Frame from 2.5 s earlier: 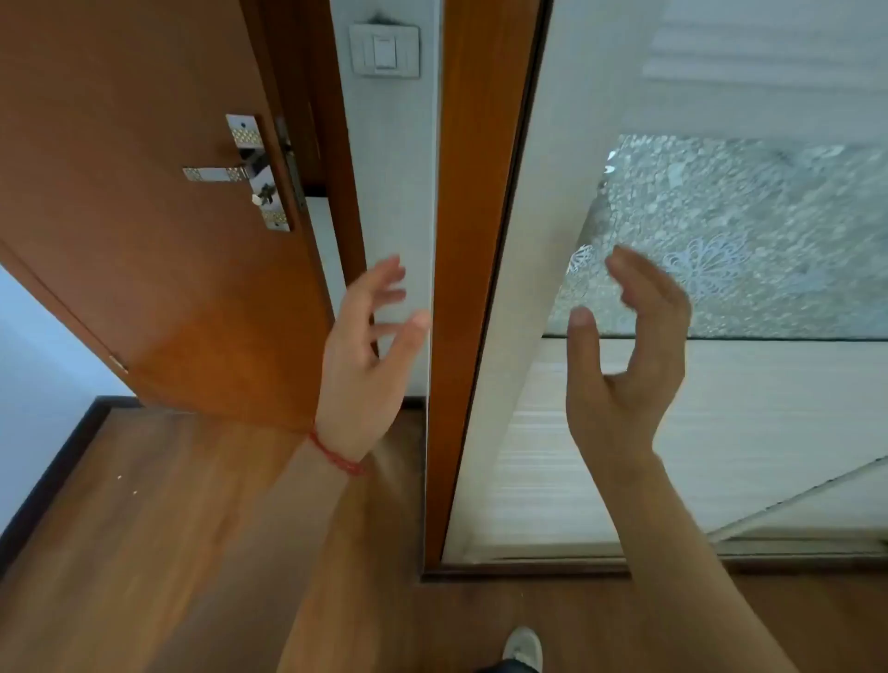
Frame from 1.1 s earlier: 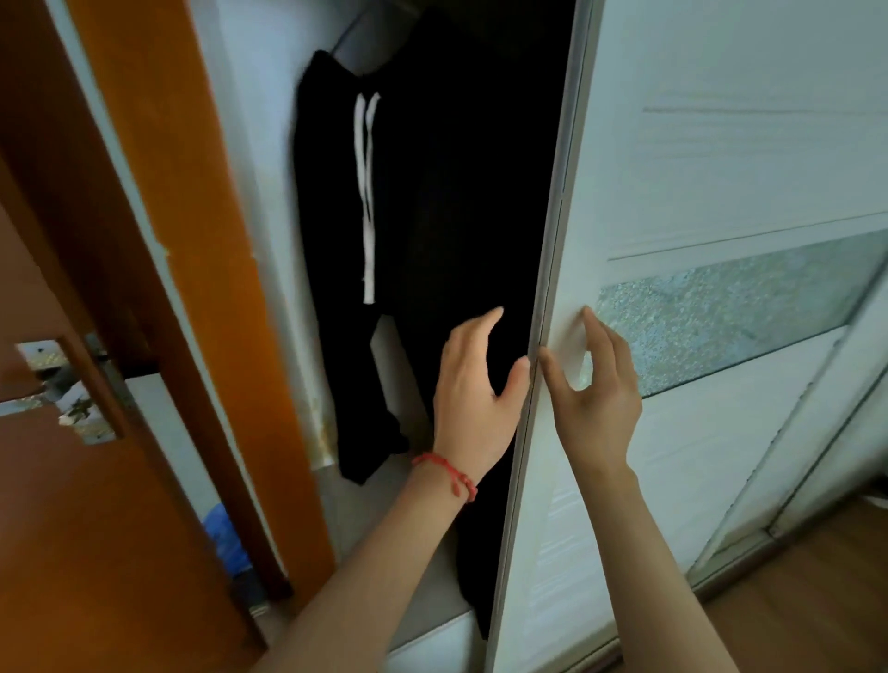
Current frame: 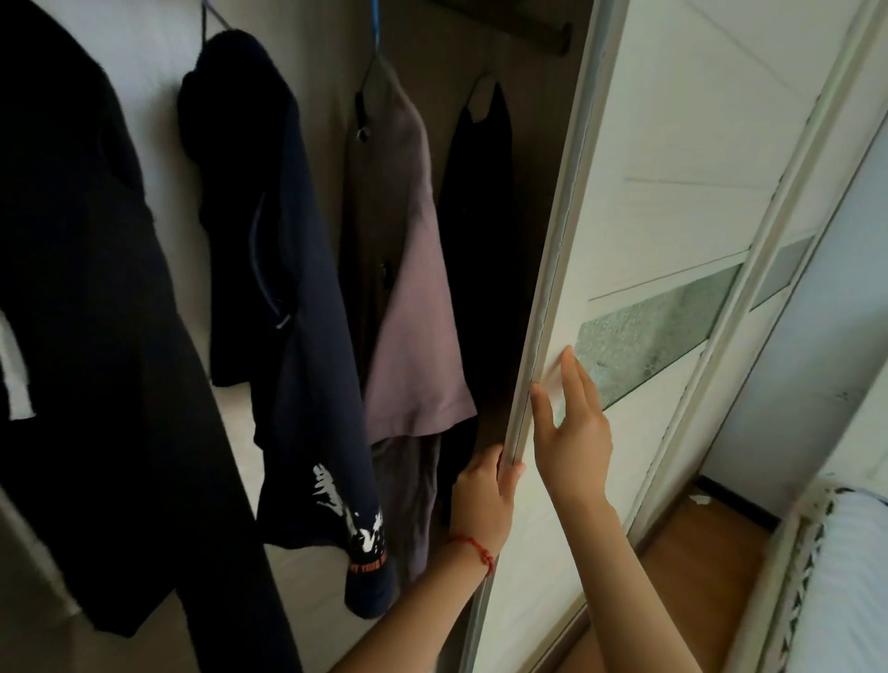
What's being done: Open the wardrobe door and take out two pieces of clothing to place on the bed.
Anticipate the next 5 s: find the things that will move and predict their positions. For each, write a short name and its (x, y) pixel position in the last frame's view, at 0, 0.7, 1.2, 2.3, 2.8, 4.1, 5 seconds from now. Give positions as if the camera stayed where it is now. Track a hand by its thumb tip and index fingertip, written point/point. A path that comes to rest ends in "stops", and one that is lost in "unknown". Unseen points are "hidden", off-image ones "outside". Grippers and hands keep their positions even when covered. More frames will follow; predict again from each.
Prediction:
white sliding wardrobe door: (638, 326) (685, 310) (635, 658) stops
navy garment on purple hanger: (284, 326) (284, 326) (284, 326) (294, 294) (286, 317) outside outside
mauve T-shirt on blue hanger: (400, 319) (400, 319) (400, 319) (383, 246) (420, 268) (393, 528) outside
left hand: (526, 454)/(509, 438) (576, 395)/(567, 384) (467, 115)/(472, 89) outside (271, 90)/(285, 93) (361, 631)/(378, 604) unknown
right hand: (535, 383)/(565, 345) (607, 349)/(627, 322) (499, 155)/(491, 145) (387, 21)/(411, 50) (406, 124)/(411, 157) (377, 463)/(395, 472) outside

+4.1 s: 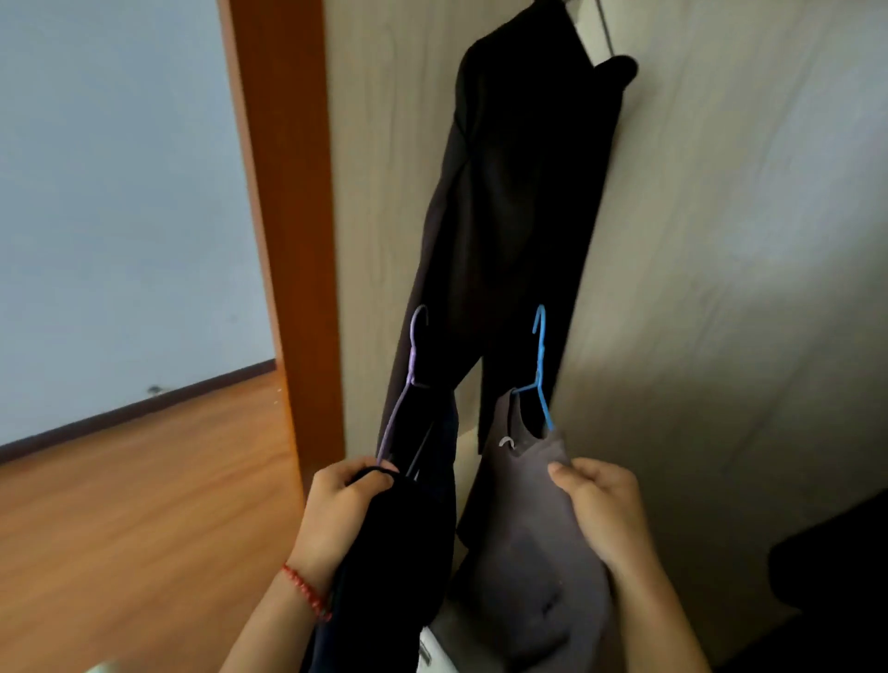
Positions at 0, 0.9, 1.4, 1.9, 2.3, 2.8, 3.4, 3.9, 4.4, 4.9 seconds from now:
navy garment on purple hanger: (388, 555) (75, 652) outside outside outside outside outside outside outside outside
mauve T-shirt on blue hanger: (534, 555) (332, 537) (197, 450) (61, 406) outside outside outside outside outside outside
left hand: (390, 477)/(402, 478) (17, 525)/(40, 527) outside outside outside outside outside outside outside outside
right hand: (546, 468)/(545, 490) (280, 476)/(304, 487) (121, 368)/(148, 385) outside/(1, 330) outside outside outside outside outside outside

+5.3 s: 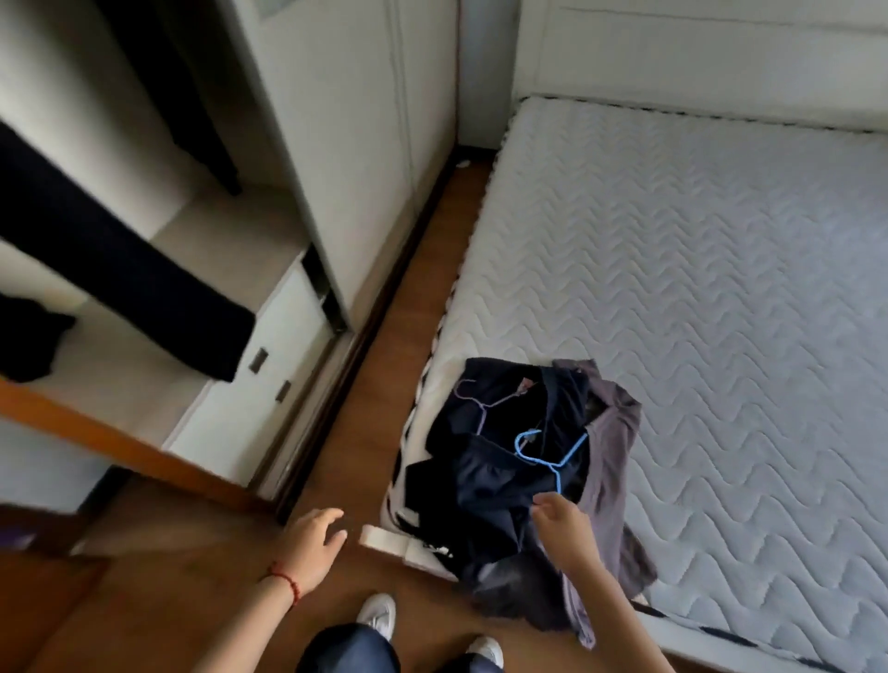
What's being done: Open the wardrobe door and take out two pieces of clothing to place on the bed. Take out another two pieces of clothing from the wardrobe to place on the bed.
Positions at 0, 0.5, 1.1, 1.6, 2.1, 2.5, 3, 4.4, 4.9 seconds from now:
black drawstring pants on purple hanger: (111, 264) (111, 264) (111, 264) (111, 264) (111, 264) (111, 264) (111, 264) outside outside
black Li-Ning T-shirt on blue hanger: (173, 83) (173, 83) (173, 83) (173, 83) (173, 83) (173, 83) outside outside outside
left hand: (344, 525)/(342, 508) (189, 533)/(197, 532) (193, 440)/(204, 443) (220, 320)/(228, 322) (150, 105)/(147, 100) outside outside outside outside
right hand: (535, 509)/(531, 497) (389, 468)/(396, 462) (350, 428)/(356, 427) (342, 284)/(345, 288) (212, 50)/(207, 51) outside outside outside outside

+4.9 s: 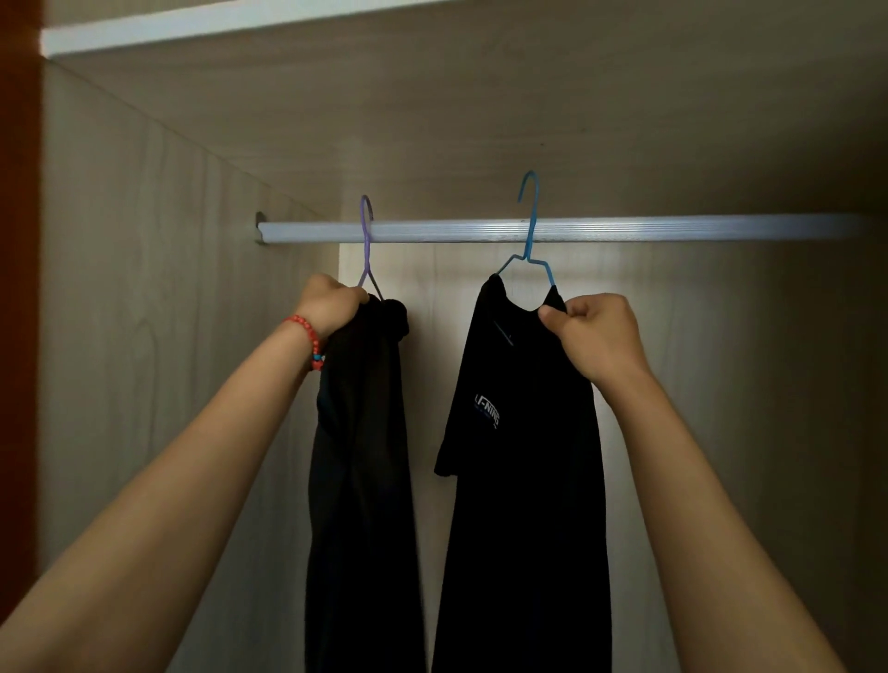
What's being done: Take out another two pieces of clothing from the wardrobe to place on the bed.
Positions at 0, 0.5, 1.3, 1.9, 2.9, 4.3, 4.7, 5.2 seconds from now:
black drawstring pants on purple hanger: (364, 486) (365, 509) outside hidden hidden hidden hidden hidden
black Li-Ning T-shirt on blue hanger: (527, 479) (504, 508) outside outside outside hidden hidden hidden
left hand: (367, 294)/(367, 307) (357, 318)/(360, 334) outside unknown
right hand: (541, 307)/(573, 331) (508, 335)/(520, 355) (322, 651)/(355, 669) outside outside unknown

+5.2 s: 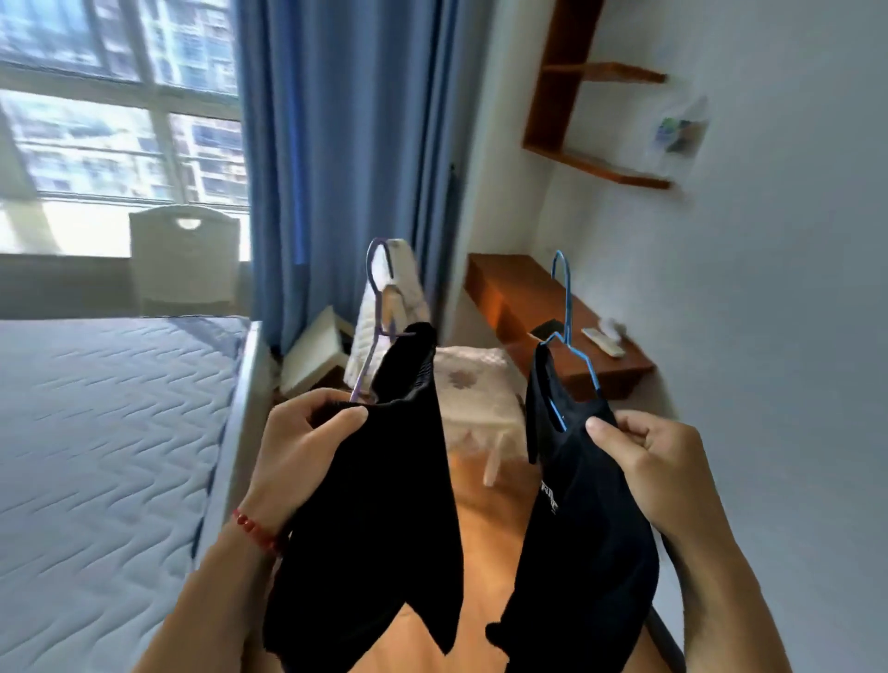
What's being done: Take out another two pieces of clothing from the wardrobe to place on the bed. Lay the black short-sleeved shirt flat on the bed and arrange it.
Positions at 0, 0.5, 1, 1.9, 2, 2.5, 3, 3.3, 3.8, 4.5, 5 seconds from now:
black drawstring pants on purple hanger: (368, 513) (288, 387) outside outside outside outside hidden hidden hidden hidden hidden
black Li-Ning T-shirt on blue hanger: (583, 527) (393, 368) (148, 423) outside outside (85, 384) (250, 283) (269, 247) (200, 213) (164, 207) (176, 225)
left hand: (367, 405)/(375, 409) (211, 360)/(231, 353) outside outside outside outside (70, 213)/(74, 215) (134, 177)/(137, 180) (83, 136)/(92, 139) (59, 168)/(58, 169) (100, 222)/(106, 218)
right hand: (586, 419)/(586, 450) (367, 301)/(372, 314) (61, 314)/(77, 331) outside outside (89, 319)/(130, 331) (270, 214)/(267, 213) (283, 186)/(280, 185) (258, 163)/(255, 169) (165, 150)/(163, 155) (152, 186)/(150, 189)

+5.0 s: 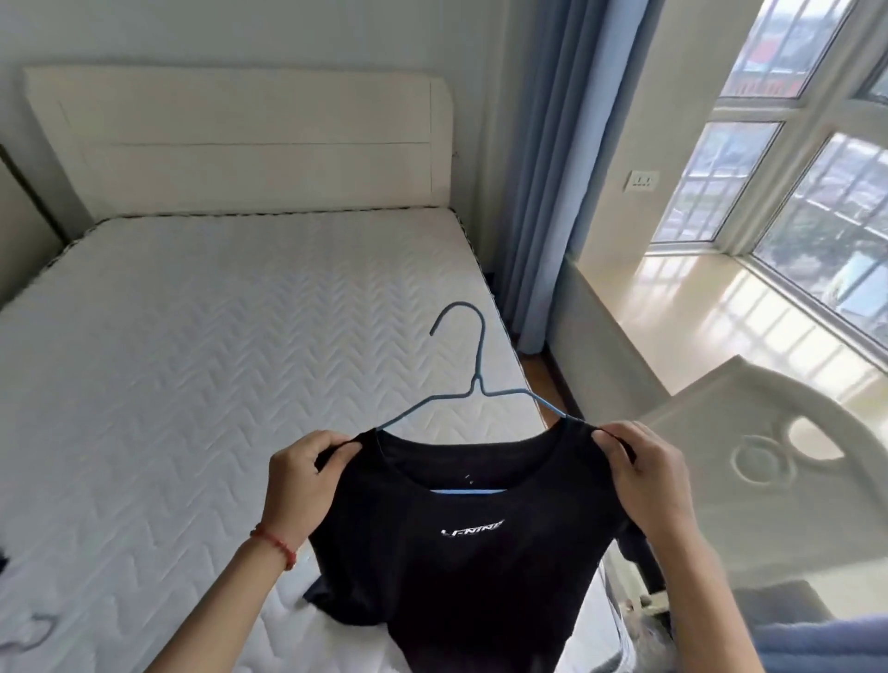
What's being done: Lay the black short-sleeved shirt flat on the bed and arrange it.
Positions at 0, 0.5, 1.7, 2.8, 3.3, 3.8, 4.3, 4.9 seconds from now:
black Li-Ning T-shirt on blue hanger: (472, 562) (473, 485) (462, 469) (468, 513) (463, 518) (471, 526) (476, 533) (482, 526)
left hand: (359, 446)/(362, 452) (404, 416)/(407, 414) (405, 406)/(407, 404) (394, 574)/(376, 569) (377, 582)/(372, 593) (413, 656)/(403, 656) (391, 645)/(378, 649) (479, 518)/(474, 497)
right hand: (599, 432)/(588, 435) (560, 414)/(555, 417) (504, 396)/(502, 397) (523, 606)/(540, 604) (554, 614)/(552, 621) (557, 653)/(566, 654) (589, 633)/(602, 638) (552, 481)/(569, 480)

